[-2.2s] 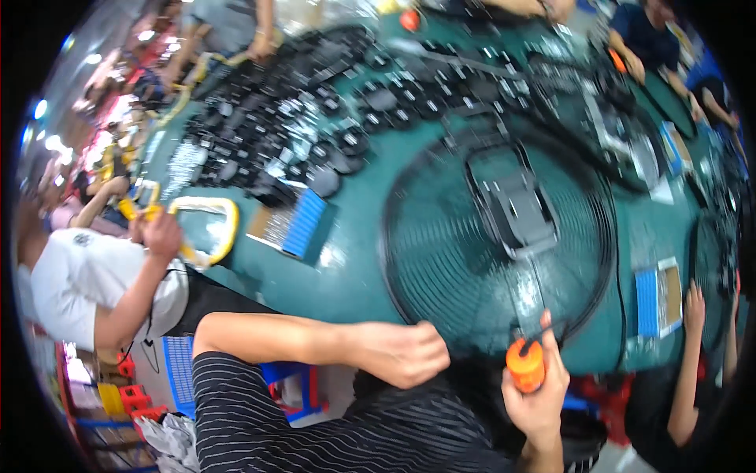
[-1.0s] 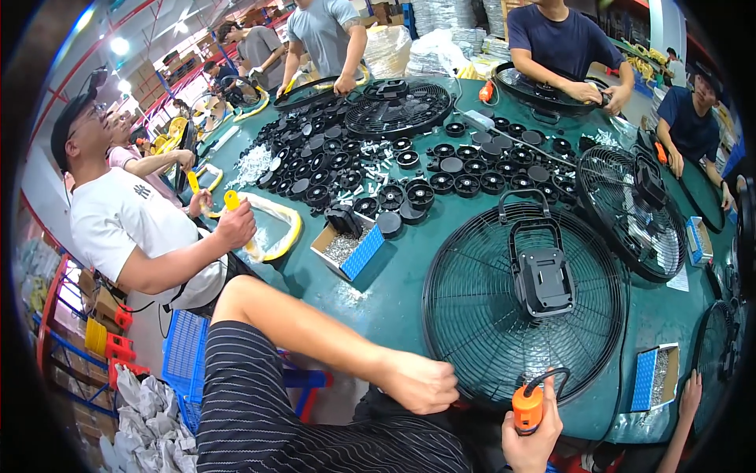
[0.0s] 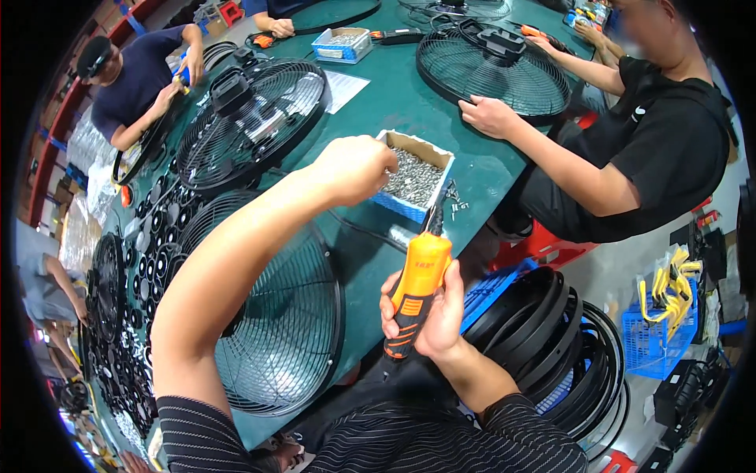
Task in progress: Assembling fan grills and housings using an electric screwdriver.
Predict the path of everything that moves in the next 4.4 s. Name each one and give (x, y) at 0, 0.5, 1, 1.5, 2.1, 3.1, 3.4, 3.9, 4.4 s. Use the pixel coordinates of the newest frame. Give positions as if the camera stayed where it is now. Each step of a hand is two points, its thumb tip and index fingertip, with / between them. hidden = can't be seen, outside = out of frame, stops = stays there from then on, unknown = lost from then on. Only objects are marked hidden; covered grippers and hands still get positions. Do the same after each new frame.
orange and black electric screwdriver: (413, 298) (414, 294) (413, 295) (433, 300) (432, 299) (425, 306) (429, 301) (425, 303) (444, 380)
handful of small silver screws: hidden hidden (439, 165) (463, 189) (464, 198) (464, 198) (464, 198) (464, 198) hidden
left hand: (383, 182)/(386, 173) (377, 183)/(378, 181) (429, 172)/(433, 170) (448, 186)/(457, 180) (438, 198)/(448, 193) (449, 202)/(452, 198) (453, 193)/(459, 193) (409, 214)/(415, 205) (300, 404)/(291, 388)
right hand: (464, 261)/(389, 288) (447, 269)/(391, 280) (448, 277)/(384, 284) (473, 293)/(408, 288) (467, 291)/(400, 293) (467, 285)/(408, 287) (466, 287)/(407, 287) (469, 276)/(408, 281) (541, 356)/(449, 327)

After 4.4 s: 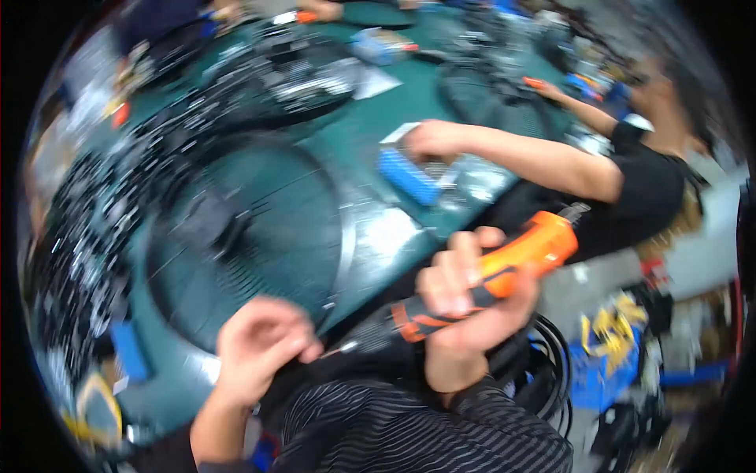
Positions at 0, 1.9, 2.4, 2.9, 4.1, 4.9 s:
orange and black electric screwdriver: (472, 290) (378, 324) (341, 348) (259, 356) (187, 343) (193, 384)
small silver screw: hidden hidden (349, 393) (289, 364) hidden hidden
left hand: (298, 340)/(290, 321) (252, 354)/(278, 319) (307, 402)/(303, 390) (270, 379)/(236, 384) (231, 350)/(218, 328) (237, 342)/(226, 328)
right hand: (543, 270)/(487, 237) (332, 357)/(308, 305) (375, 349)/(354, 300) (249, 392)/(237, 326) (138, 340)/(155, 297) (209, 405)/(158, 355)

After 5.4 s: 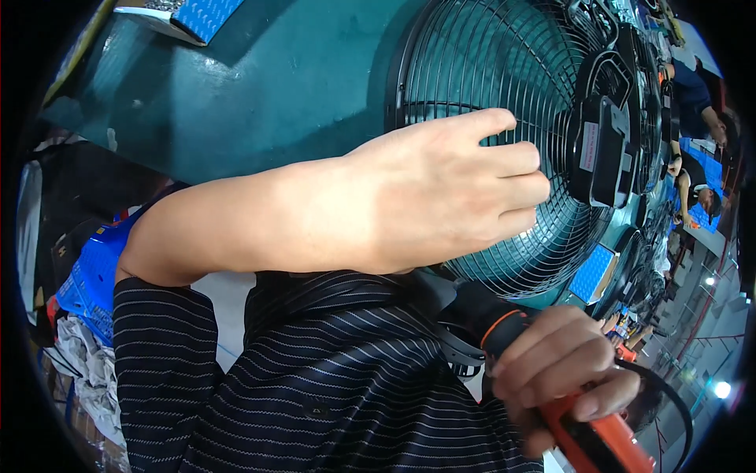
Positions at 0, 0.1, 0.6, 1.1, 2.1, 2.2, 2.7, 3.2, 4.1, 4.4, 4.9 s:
orange and black electric screwdriver: (549, 384) (546, 396) (569, 328) (593, 255) (603, 323) (602, 313) (605, 355) (563, 390) (552, 366) (545, 362) (518, 346)
black fan grill with motor housing and handle: (520, 136) (520, 137) (499, 129) (513, 122) (502, 127) stops
small silver screw: hidden hidden hidden hidden hidden hidden hidden (450, 330) (425, 304) (451, 239) (443, 219)
left hand: (470, 219)/(490, 208) (461, 223)/(489, 207) (495, 40)/outside (434, 194)/(390, 87) outside outside (230, 131)/(227, 112) (438, 326)/(459, 317) (414, 307)/(434, 297) (405, 252)/(381, 243) (405, 244)/(376, 234)
right hand: (502, 447)/(587, 403) (498, 452)/(582, 424) (578, 315)/(577, 299) (618, 240)/(606, 231) (598, 300)/(609, 299) (595, 291)/(607, 291) (610, 344)/(622, 330) (595, 423)/(618, 388) (594, 404)/(619, 365) (551, 432)/(611, 391) (525, 449)/(594, 428)

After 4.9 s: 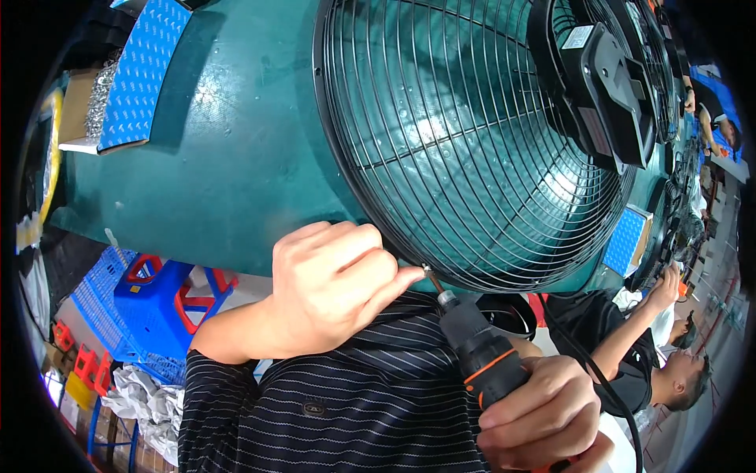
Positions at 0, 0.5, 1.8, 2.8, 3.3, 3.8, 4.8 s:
orange and black electric screwdriver: (514, 396) (495, 387) (549, 419) (627, 224) (634, 313) (638, 308) (569, 402)
black fan grill with motor housing and handle: (487, 130) (487, 130) (487, 130) (509, 110) (488, 124) stops
left hand: (406, 280)/(370, 282) (406, 280)/(370, 277) (395, 263)/(369, 244) (399, 232)/(298, 143) (122, 99)/(111, 84) (114, 89)/(118, 82) (390, 336)/(400, 328)
right hand: outside outside outside (634, 210)/(629, 196) (647, 298)/(653, 296) (647, 292)/(653, 288) (634, 449)/(666, 389)

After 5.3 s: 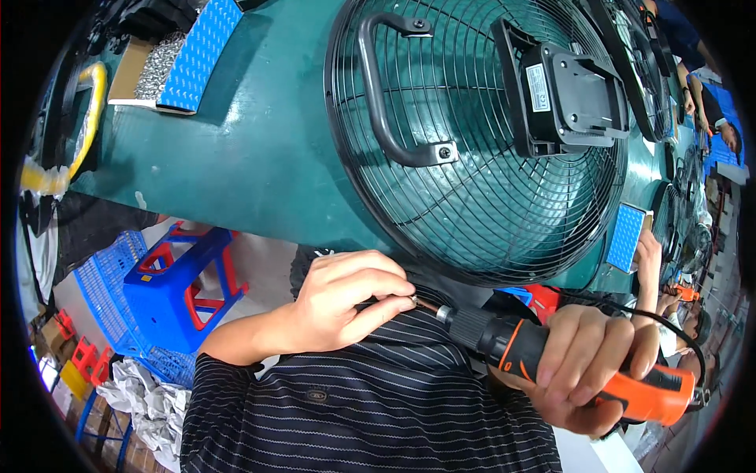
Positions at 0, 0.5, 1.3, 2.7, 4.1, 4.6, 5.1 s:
orange and black electric screwdriver: (567, 367) (524, 369) (501, 341) (618, 344) (636, 295) (612, 371) (584, 386)
black fan grill with motor housing and handle: (478, 124) (478, 124) (478, 124) (502, 111) (462, 118) stops
small silver screw: (415, 299) (422, 258) hidden (417, 271) hidden hidden hidden
left hand: (408, 303)/(405, 289) (412, 277)/(379, 273) (408, 276)/(368, 271) (329, 185)/(364, 117) (153, 71)/(152, 66) (360, 321)/(355, 300) (432, 346)/(438, 331)
right hand: (607, 419)/(644, 356) (537, 467)/(613, 421) (512, 455)/(607, 395) (614, 358)/(629, 320) (643, 275)/(654, 261) (655, 399)/(668, 366) (623, 431)/(650, 383)

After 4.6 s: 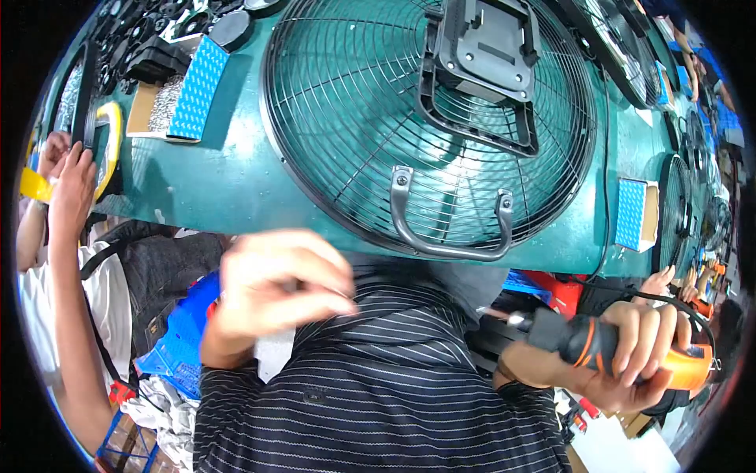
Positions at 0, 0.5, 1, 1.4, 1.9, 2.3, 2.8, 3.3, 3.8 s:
orange and black electric screwdriver: (614, 349) (572, 363) (577, 355) (562, 342) (499, 334) (464, 320) (447, 302) (615, 256) hidden
small silver screw: hidden (415, 314) (440, 310) (427, 286) hidden hidden hidden (381, 266) hidden
left hand: (333, 297)/(327, 278) (410, 326)/(413, 310) (427, 322)/(433, 307) (419, 306)/(427, 292) (409, 272)/(378, 280) (403, 275)/(385, 272) (401, 272)/(384, 272) (247, 167)/(220, 156) (178, 125)/(174, 107)
right hand: (668, 376)/(681, 336) (624, 414)/(654, 355) (629, 403)/(656, 350) (613, 390)/(645, 334) (509, 436)/(584, 388) (460, 419)/(544, 381) (431, 408)/(477, 363) (637, 282)/(645, 216) (623, 205)/(604, 172)

